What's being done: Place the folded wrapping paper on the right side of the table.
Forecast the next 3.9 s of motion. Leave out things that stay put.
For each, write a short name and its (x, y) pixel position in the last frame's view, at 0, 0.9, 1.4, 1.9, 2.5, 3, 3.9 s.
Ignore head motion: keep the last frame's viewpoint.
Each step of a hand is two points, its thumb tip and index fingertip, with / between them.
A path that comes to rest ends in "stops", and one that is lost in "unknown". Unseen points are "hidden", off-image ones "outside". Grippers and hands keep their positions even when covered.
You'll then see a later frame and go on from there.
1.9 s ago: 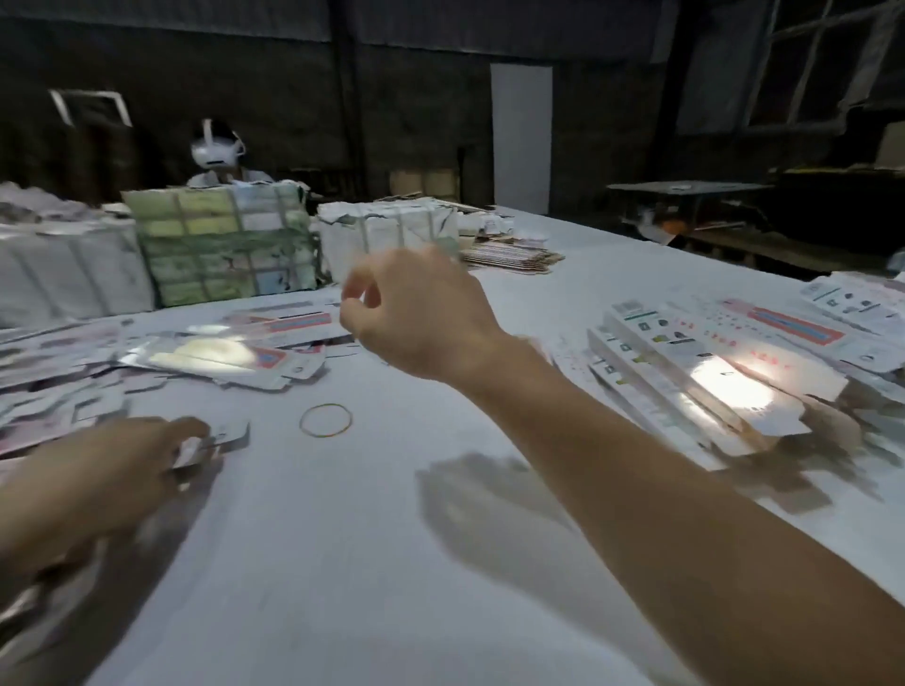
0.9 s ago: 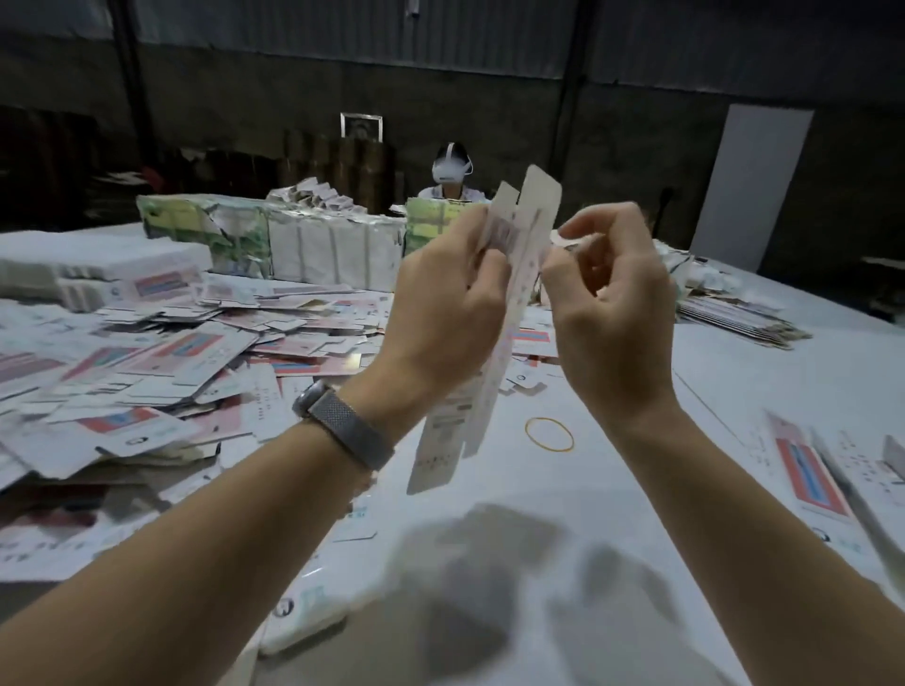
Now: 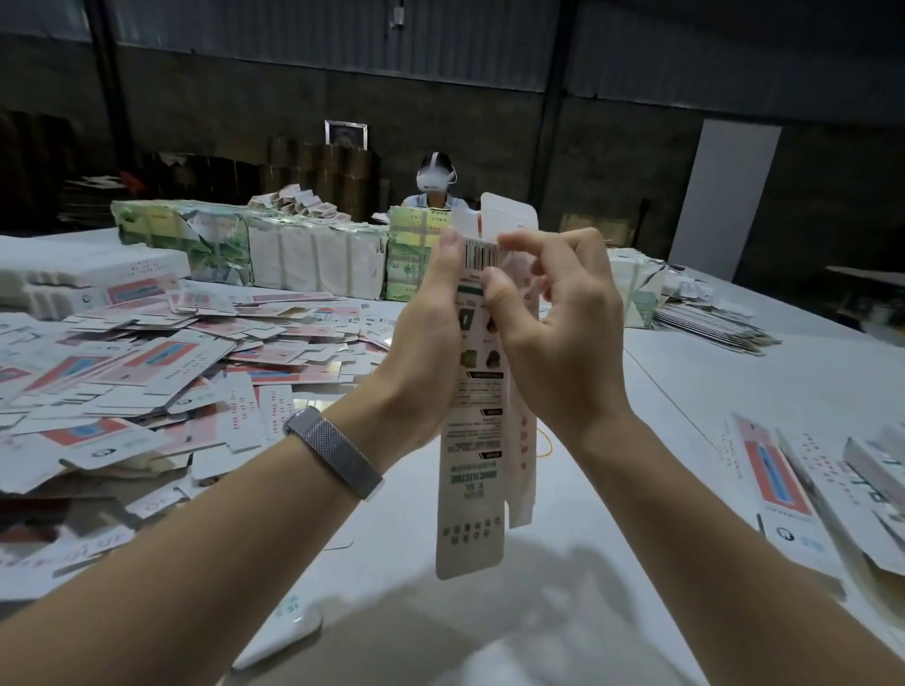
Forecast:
white and red toothbrush carton: (484, 389) (565, 404) (575, 412) (574, 430) (569, 442) (560, 451) (539, 444)
left hand: (455, 231)/(549, 286) (497, 260)/(482, 225) (477, 243)/(491, 236) (505, 278)/(513, 267) (511, 293)/(509, 261) (507, 298)/(511, 262) (515, 305)/(517, 250)
right hand: (495, 262)/(500, 236) (523, 235)/(557, 235) (524, 252)/(517, 221) (548, 264)/(523, 284) (553, 290)/(536, 246) (534, 279)/(514, 278) (545, 278)/(512, 276)

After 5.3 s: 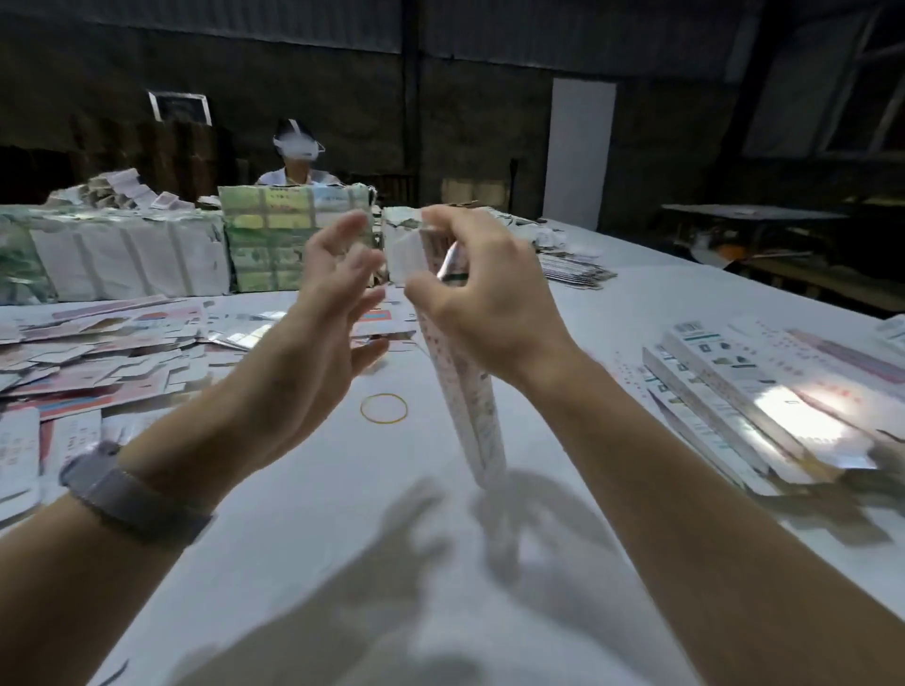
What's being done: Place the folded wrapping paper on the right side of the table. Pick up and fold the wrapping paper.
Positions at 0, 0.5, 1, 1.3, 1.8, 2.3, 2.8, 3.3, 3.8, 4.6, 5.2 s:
white and red toothbrush carton: (455, 361) (892, 385) (574, 366) stops
white and red toothbrush carton: hidden hidden hidden hidden hidden (133, 521) (140, 507) (306, 314) (335, 324) (316, 331) (286, 338)
right hand: (419, 271)/(429, 213) (711, 346)/(707, 342) (436, 290)/(446, 312) (281, 323)/(301, 348) (255, 343)/(262, 367) (252, 342)/(257, 363) (250, 330)/(256, 347) (324, 266)/(360, 202) (346, 299)/(398, 160) (329, 238)/(340, 185) (316, 222)/(319, 149)

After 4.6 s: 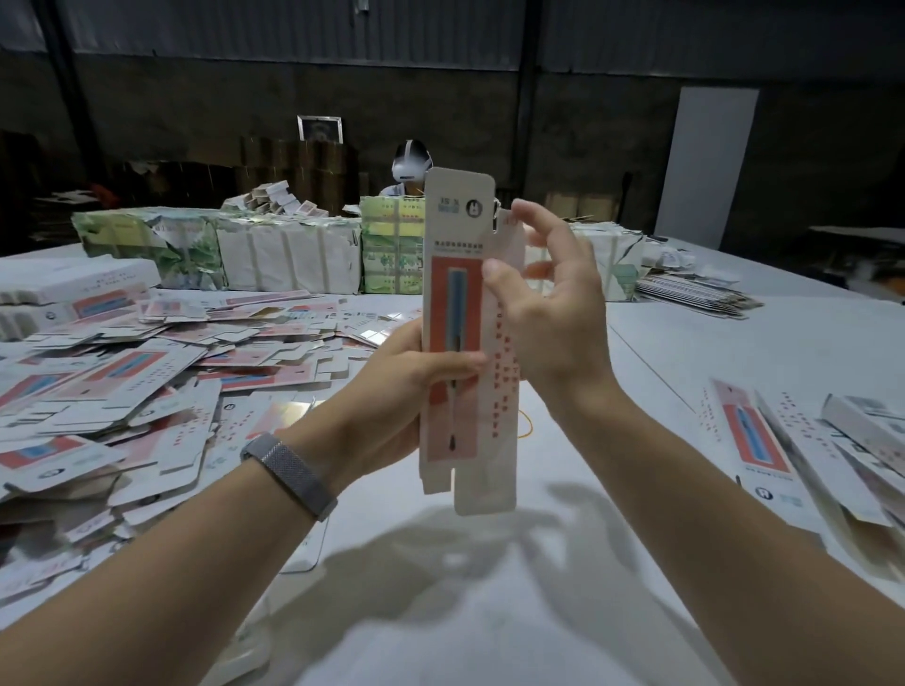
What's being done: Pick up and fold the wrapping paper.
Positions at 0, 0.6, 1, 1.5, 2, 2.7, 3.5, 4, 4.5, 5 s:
white and red toothbrush carton: (471, 342) (438, 348) (467, 371) (480, 392) (446, 407) (454, 399) (446, 415) (480, 416) (472, 409) (470, 402)
left hand: (480, 366)/(501, 324) (500, 285)/(461, 282) (493, 330)/(485, 269) (490, 323)/(524, 300) (448, 268)/(506, 320) (452, 278)/(457, 245) (453, 279)/(463, 269) (465, 282)/(459, 246) (469, 281)/(469, 245) (473, 285)/(473, 240)
right hand: (498, 251)/(512, 198) (497, 234)/(509, 162) (501, 244)/(497, 214) (497, 224)/(503, 235) (451, 251)/(470, 261) (478, 251)/(478, 250) (491, 247)/(483, 235) (485, 248)/(473, 257) (479, 256)/(459, 254) (485, 248)/(465, 249)

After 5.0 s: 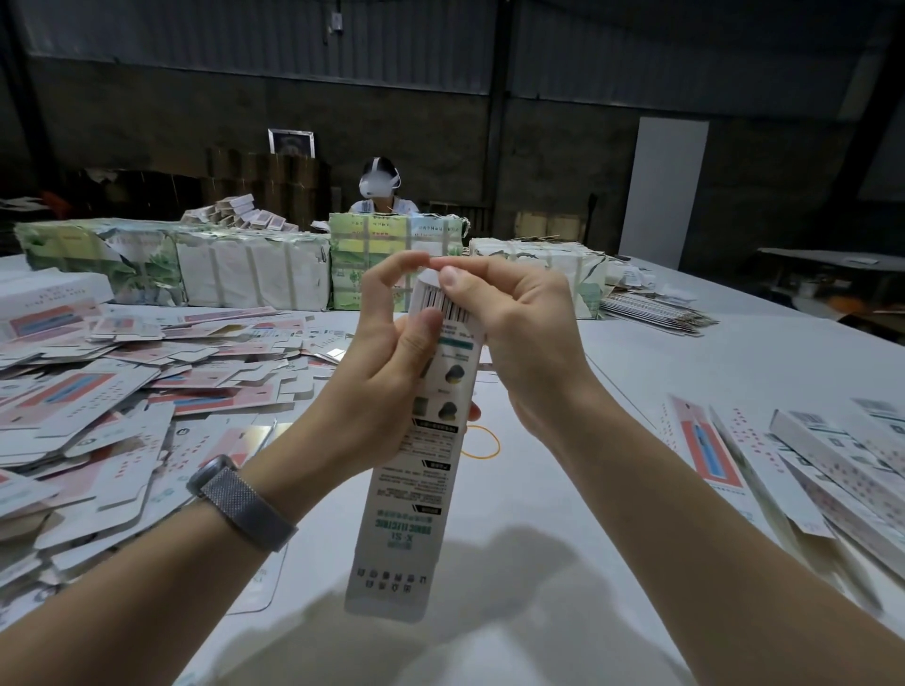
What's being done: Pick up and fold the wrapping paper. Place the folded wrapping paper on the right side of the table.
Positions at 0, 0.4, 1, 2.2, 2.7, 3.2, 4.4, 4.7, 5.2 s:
white and red toothbrush carton: (419, 441) (407, 442) (418, 446) (519, 399) outside outside hidden hidden hidden
white and red toothbrush carton: hidden hidden hidden hidden hidden hidden (242, 550) (343, 450) (417, 401)
left hand: (436, 310)/(436, 265) (433, 314)/(432, 258) (436, 310)/(439, 281) (441, 276)/(458, 272) unknown
right hand: (448, 272)/(429, 273) (449, 268)/(425, 271) (450, 278)/(432, 289) (449, 323)/(475, 221) (868, 433)/(861, 415) (590, 359)/(597, 378) (374, 357)/(390, 382) (420, 313)/(418, 329) (443, 296)/(458, 249)

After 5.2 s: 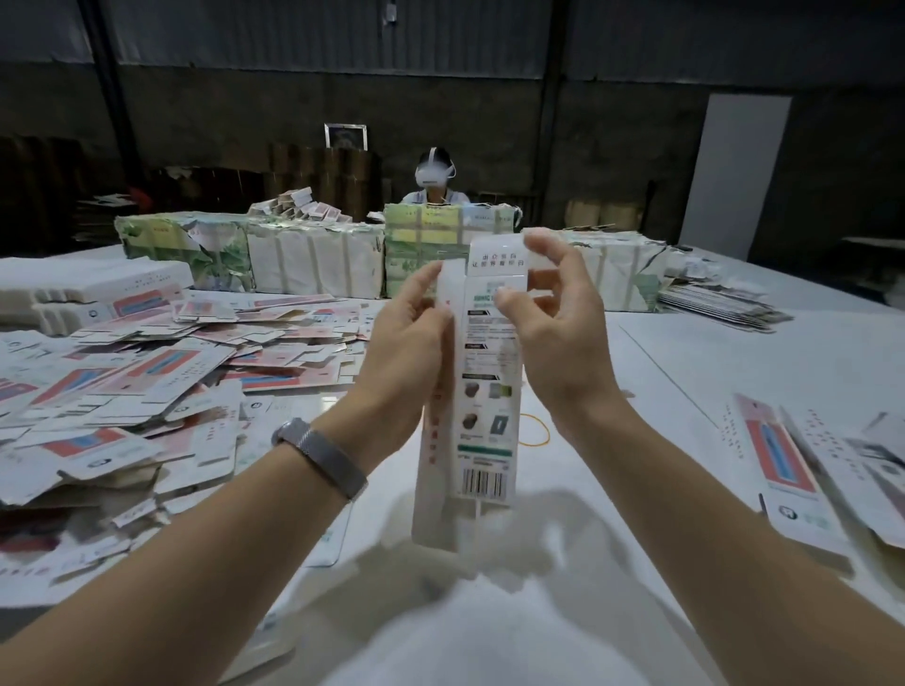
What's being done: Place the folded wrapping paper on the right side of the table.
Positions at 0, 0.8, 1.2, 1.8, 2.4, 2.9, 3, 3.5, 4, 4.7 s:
white and red toothbrush carton: (474, 385) (487, 404) (484, 397) (495, 393) (506, 412) (514, 421) (518, 423) (517, 441) (505, 443) (483, 449)
left hand: (453, 300)/(471, 264) (465, 274)/(533, 318) (466, 264)/(486, 230) (479, 267)/(487, 235) (517, 288)/(484, 246) (493, 297)/(488, 269) (492, 298)/(487, 274) (497, 304)/(488, 254) (500, 312)/(497, 265) (497, 310)/(494, 261)
right hand: (502, 284)/(519, 238) (502, 258)/(518, 243) (482, 263)/(496, 275) (494, 263)/(506, 269) (517, 262)/(519, 242) (527, 268)/(516, 283) (523, 269)/(519, 267) (522, 260)/(508, 283) (517, 280)/(496, 285) (513, 284)/(495, 291)

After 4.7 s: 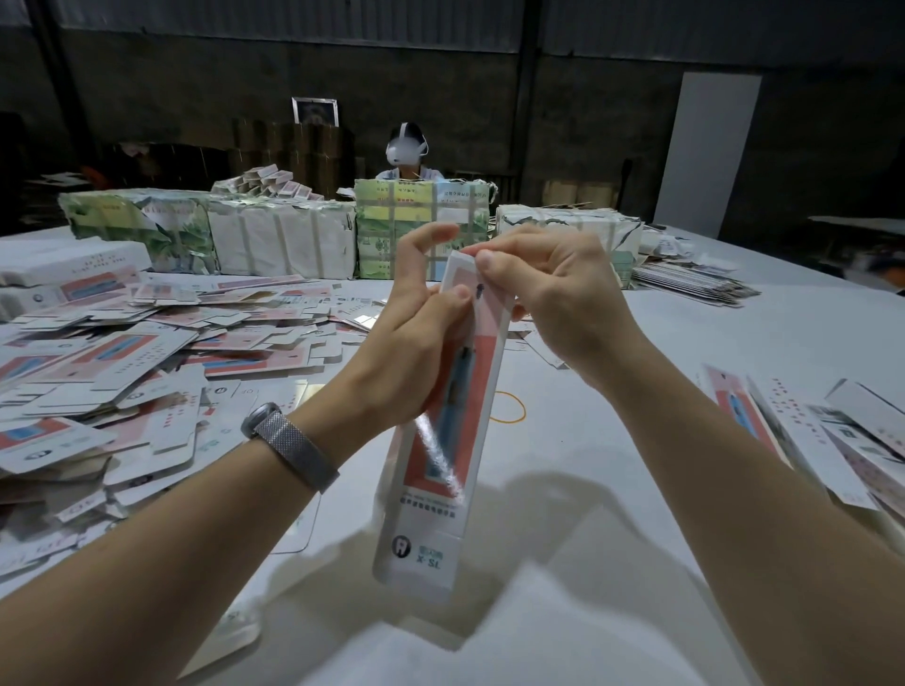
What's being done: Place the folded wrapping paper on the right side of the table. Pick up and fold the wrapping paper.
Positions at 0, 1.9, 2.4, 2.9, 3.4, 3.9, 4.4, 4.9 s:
white and red toothbrush carton: (445, 421) outside stops
white and red toothbrush carton: hidden hidden hidden hidden (165, 434) (371, 262) (519, 270) (506, 341)
left hand: (467, 281)/(463, 230) (505, 338)/(527, 330) (264, 421)/(230, 392) (199, 397)/(201, 396) (204, 400)/(200, 378) (316, 312)/(337, 246) (515, 237)/(497, 205) (525, 290)/(472, 242)
right hand: (484, 255)/(465, 262) (612, 329)/(614, 345) (346, 327)/(352, 347) (339, 347)/(349, 371) (355, 342)/(364, 363) (392, 274)/(412, 267) (522, 253)/(512, 197) (495, 305)/(480, 222)

